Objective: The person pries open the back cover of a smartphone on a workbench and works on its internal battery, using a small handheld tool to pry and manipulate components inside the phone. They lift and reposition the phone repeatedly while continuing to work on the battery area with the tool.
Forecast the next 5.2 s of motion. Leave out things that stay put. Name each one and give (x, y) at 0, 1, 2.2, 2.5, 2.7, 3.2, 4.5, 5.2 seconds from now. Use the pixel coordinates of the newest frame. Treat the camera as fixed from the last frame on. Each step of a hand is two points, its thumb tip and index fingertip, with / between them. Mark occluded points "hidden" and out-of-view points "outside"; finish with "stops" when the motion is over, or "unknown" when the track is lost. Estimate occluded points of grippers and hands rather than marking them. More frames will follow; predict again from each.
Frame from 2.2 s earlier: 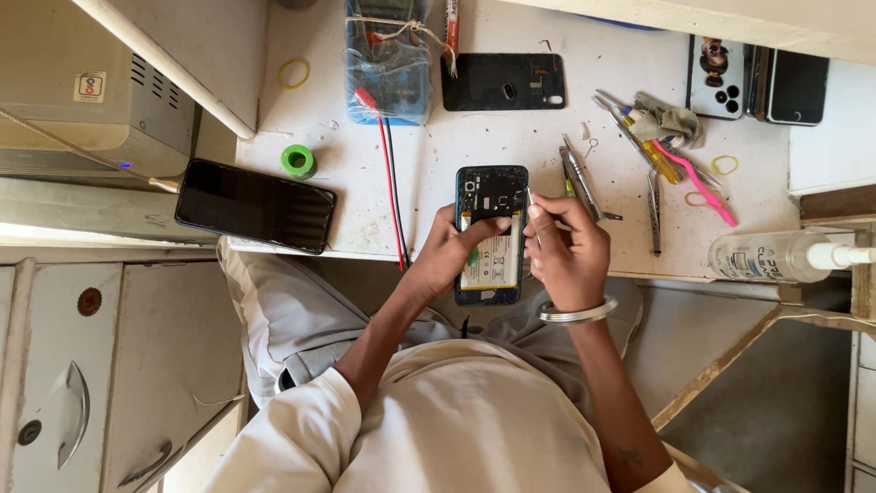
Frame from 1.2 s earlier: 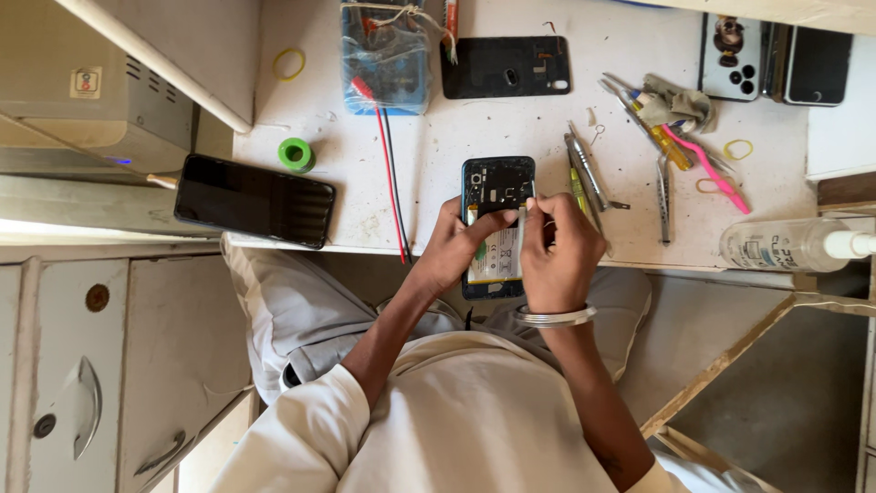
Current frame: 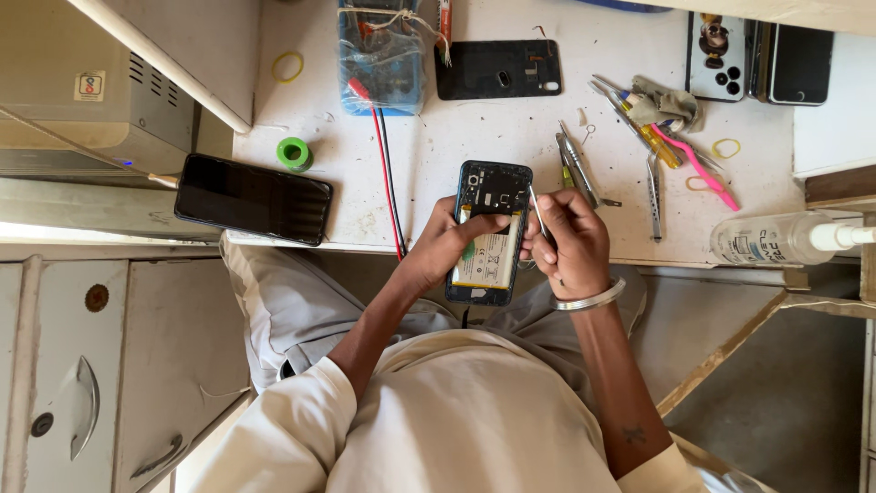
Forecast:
opened smartphone with exposed battery: (489, 233) (491, 232) (491, 234) (489, 234) (488, 233) (488, 233) (493, 256) (493, 259)
thin metal pry tool: (545, 230) (551, 227) (541, 215) (543, 212) (548, 213) (546, 209) (567, 226) (559, 206)
left hand: (502, 222)/(511, 219) (506, 221)/(519, 217) (504, 223)/(512, 222) (503, 223)/(518, 221) (508, 224)/(523, 220) (508, 219)/(522, 221) (511, 250)/(524, 243) (509, 254)/(521, 251)
right hand: (550, 201)/(545, 210) (552, 220)/(554, 219) (532, 194)/(537, 204) (529, 195)/(533, 209) (534, 195)/(541, 206) (531, 191)/(531, 206) (545, 210)/(552, 205) (537, 219)/(550, 220)

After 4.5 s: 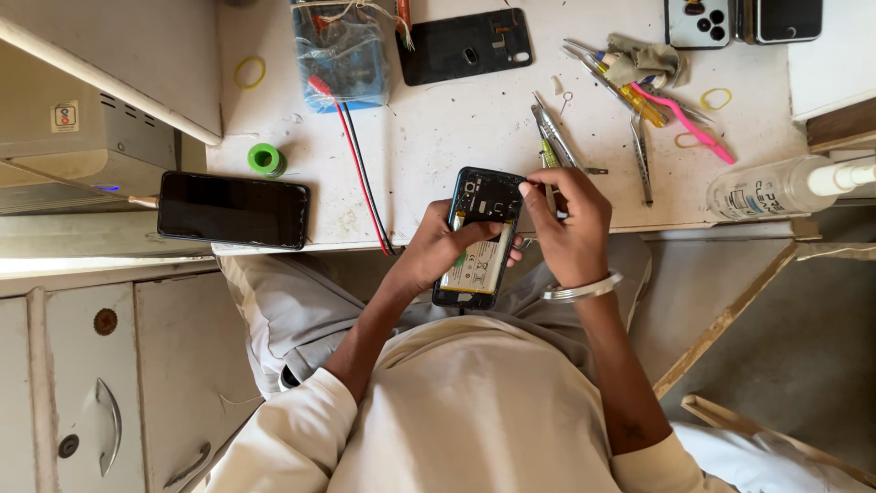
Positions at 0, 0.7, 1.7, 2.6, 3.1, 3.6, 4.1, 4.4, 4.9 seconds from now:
opened smartphone with exposed battery: (479, 238) (481, 241) (482, 234) (481, 236) (474, 229) (476, 230) (482, 235) (471, 214) (467, 202)
thin metal pry tool: (550, 199) (542, 179) (564, 186) (530, 232) (535, 262) (555, 180) (544, 183) (539, 221) (555, 231)
left hand: (496, 229)/(509, 221) (496, 234)/(509, 230) (495, 220)/(511, 216) (493, 225)/(498, 224) (489, 215)/(503, 211) (490, 218)/(504, 212) (497, 222)/(513, 215) (486, 200)/(498, 196) (471, 165)/(447, 126)
right hand: (526, 184)/(533, 179) (522, 195)/(534, 194) (547, 174)/(555, 173) (512, 243)/(522, 239) (520, 260)/(525, 265) (519, 172)/(529, 166) (523, 184)/(530, 185) (522, 221)/(525, 227) (532, 222)/(533, 218)

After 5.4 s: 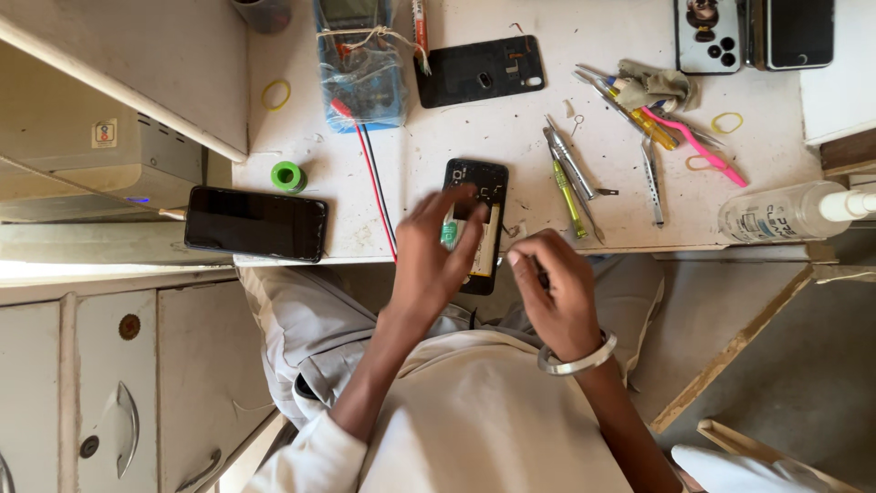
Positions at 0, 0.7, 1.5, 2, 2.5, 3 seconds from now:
thin metal pry tool: (534, 270) (535, 293) (542, 215) (524, 210) (517, 203) (537, 217)
left hand: (476, 216)/(465, 185) (405, 177)/(398, 202) (508, 230)/(451, 165) (506, 232)/(451, 166) (508, 233)/(454, 168) (484, 255)/(477, 181)
right hand: (510, 257)/(515, 255) (511, 284)/(515, 285) (533, 218)/(540, 200) (518, 206)/(520, 200) (517, 204)/(517, 195) (532, 209)/(534, 205)

